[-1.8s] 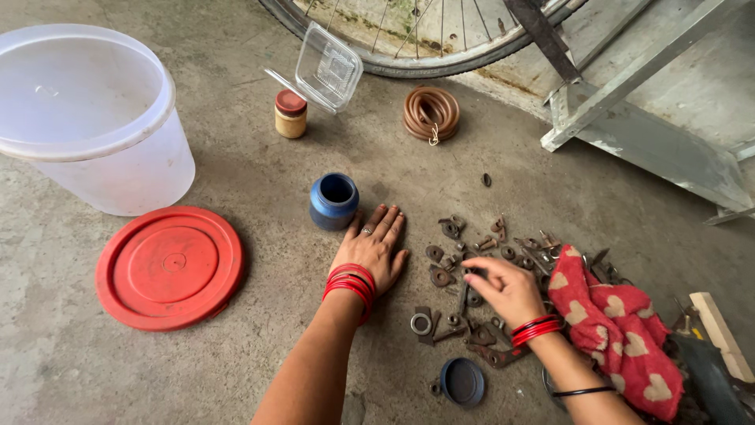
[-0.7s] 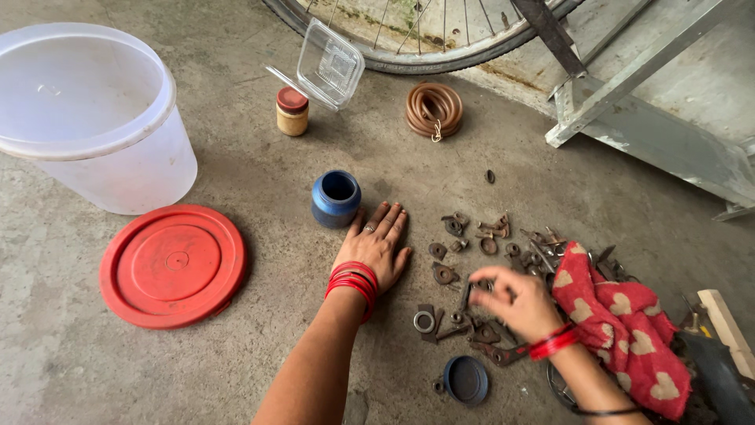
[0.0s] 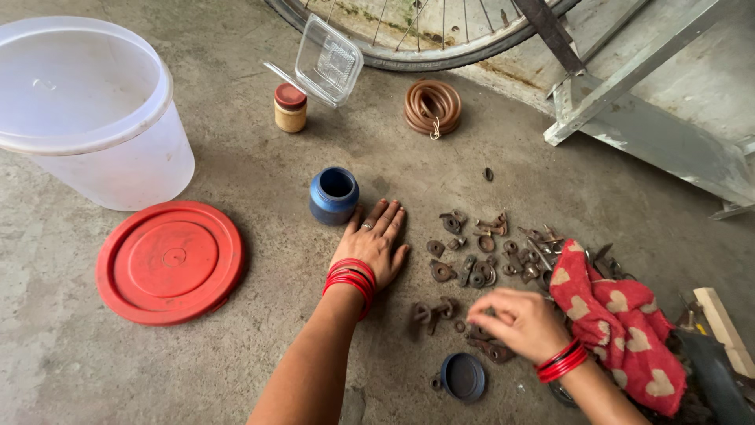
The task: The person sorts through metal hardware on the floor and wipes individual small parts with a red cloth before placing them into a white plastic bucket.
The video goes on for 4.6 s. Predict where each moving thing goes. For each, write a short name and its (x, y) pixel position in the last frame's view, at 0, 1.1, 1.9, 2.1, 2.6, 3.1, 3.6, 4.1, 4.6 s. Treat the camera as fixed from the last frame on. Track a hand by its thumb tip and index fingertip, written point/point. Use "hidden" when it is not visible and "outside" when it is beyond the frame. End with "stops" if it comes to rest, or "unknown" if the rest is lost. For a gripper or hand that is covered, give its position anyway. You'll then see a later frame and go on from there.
right hand: (474, 318)/(472, 312) (500, 318)/(503, 310) (521, 265)/(523, 264) (490, 277)/(484, 269) (469, 338)/(474, 330) (518, 315)/(524, 312) (520, 304)/(523, 305) (512, 319)/(516, 316) (518, 280)/(526, 272)

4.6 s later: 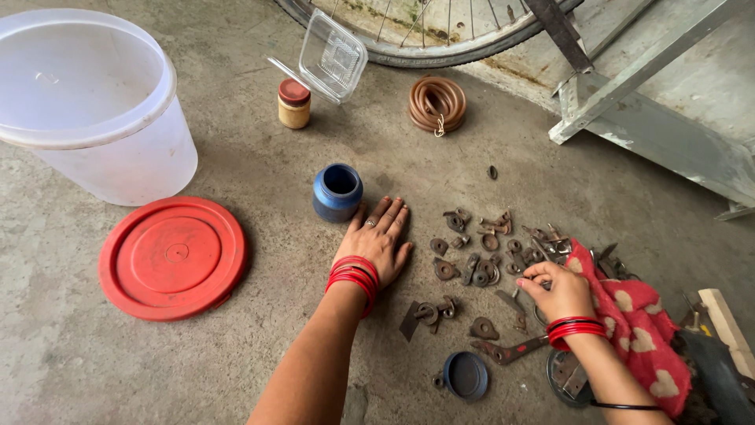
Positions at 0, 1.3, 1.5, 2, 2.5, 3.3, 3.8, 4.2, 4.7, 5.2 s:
right hand: (522, 281)/(530, 274) (554, 288)/(552, 291) (520, 307)/(522, 308) (527, 291)/(525, 288) (453, 268)/(454, 259) (452, 258)/(451, 258) (337, 176)/(337, 164) (337, 180)/(331, 174) (464, 180)/(473, 164) (486, 202)/(489, 189)

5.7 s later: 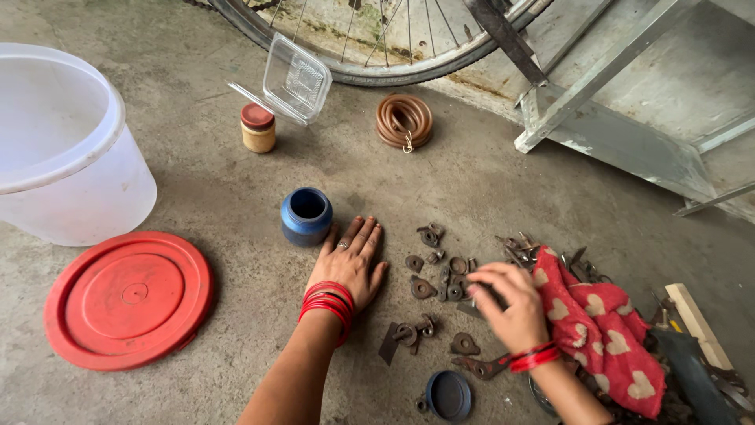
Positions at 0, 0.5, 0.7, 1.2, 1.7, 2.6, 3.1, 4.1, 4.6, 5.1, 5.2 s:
flat rectangular metal plate: (389, 344) (389, 344) (389, 344) (396, 339) (452, 279) stops
right hand: (470, 290)/(471, 277) (455, 289)/(461, 276) (420, 336)/(415, 318) (390, 346)/(406, 320) (453, 319)/(449, 308) (480, 277)/(480, 267) (497, 279)/(500, 274) (488, 315)/(485, 301) (534, 272)/(524, 281) (495, 313)/(498, 314) (505, 288)/(501, 294)

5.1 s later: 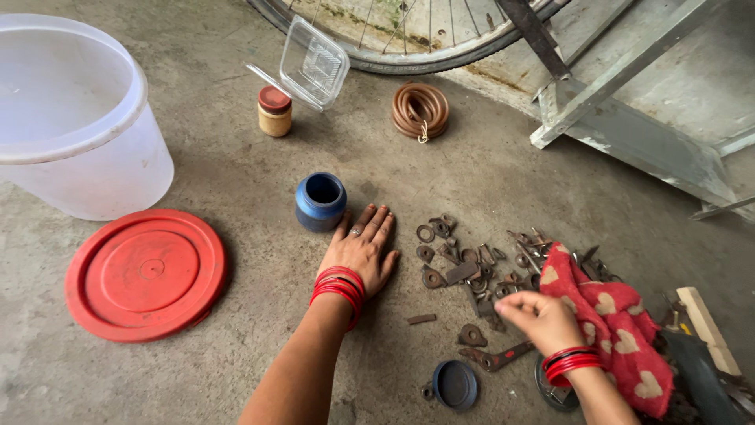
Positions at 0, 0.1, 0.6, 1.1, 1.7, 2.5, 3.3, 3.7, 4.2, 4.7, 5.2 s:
left hand: (396, 254)/(389, 214) (396, 254)/(389, 214) (381, 268)/(372, 240) (393, 252)/(386, 213) stops
right hand: (501, 308)/(503, 309) (512, 283)/(508, 289) (371, 197)/(365, 182) (310, 192)/(296, 184) (461, 263)/(461, 244) (446, 352)/(448, 341) (519, 282)/(511, 274) (493, 283)/(497, 284) (469, 304)/(476, 304) (476, 245)/(467, 236) (445, 235)/(436, 238)

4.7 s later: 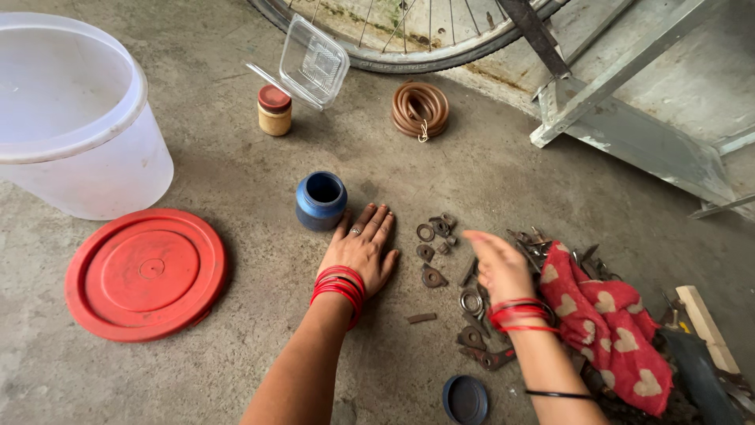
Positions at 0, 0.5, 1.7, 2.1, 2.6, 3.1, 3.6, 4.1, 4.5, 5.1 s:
blue jar lid: (466, 399) (466, 399) (466, 399) (466, 399) (466, 399) (466, 399) (466, 399) (466, 399) (466, 399) (454, 379)
left hand: (396, 253)/(388, 213) (396, 252)/(388, 212) (390, 254)/(384, 218) (396, 250)/(388, 210) (395, 251)/(388, 210) (396, 251)/(388, 210) (395, 252)/(387, 210) (394, 252)/(388, 210) (394, 253)/(389, 212) (464, 301)/(463, 274)
right hand: (477, 244)/(469, 236) (447, 234)/(438, 237) (392, 213)/(384, 201) (426, 267)/(427, 258) (456, 267)/(456, 254) (418, 263)/(433, 229) (413, 279)/(426, 239) (399, 266)/(402, 240) (400, 288)/(399, 257) (453, 357)/(449, 343)

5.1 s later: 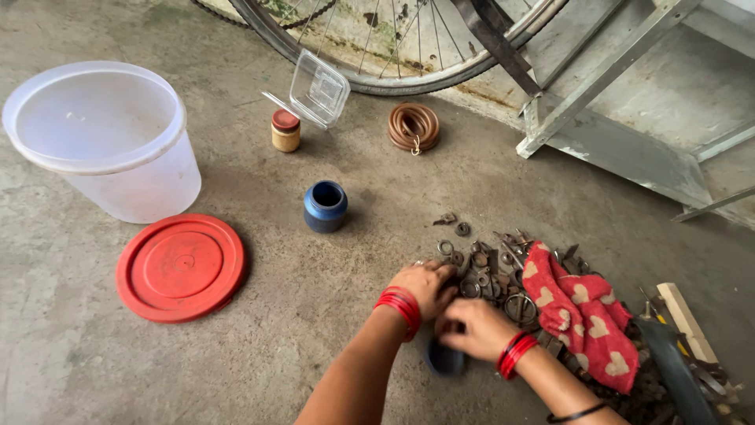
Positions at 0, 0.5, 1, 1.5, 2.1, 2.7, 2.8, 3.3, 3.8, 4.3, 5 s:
blue jar lid: (446, 354) (421, 255) (387, 227) (334, 192) (328, 196) (325, 200) (324, 203) (325, 201) (323, 198) (328, 199) (329, 194)
left hand: (453, 286)/(452, 264) (410, 246)/(418, 236) (379, 211)/(390, 202) (325, 177)/(323, 173) (326, 222)/(323, 180) (346, 210)/(325, 181) (348, 219)/(326, 184) (343, 215)/(324, 185) (338, 209)/(325, 183) stops
right hand: (445, 336)/(441, 324) (443, 243)/(438, 248) (399, 222)/(393, 219) (329, 199)/(331, 169) (334, 205)/(318, 177) (333, 205)/(330, 183) (332, 207)/(322, 181) (325, 209)/(333, 178) (320, 205)/(324, 173) (315, 204)/(315, 174) (320, 203)/(325, 171)

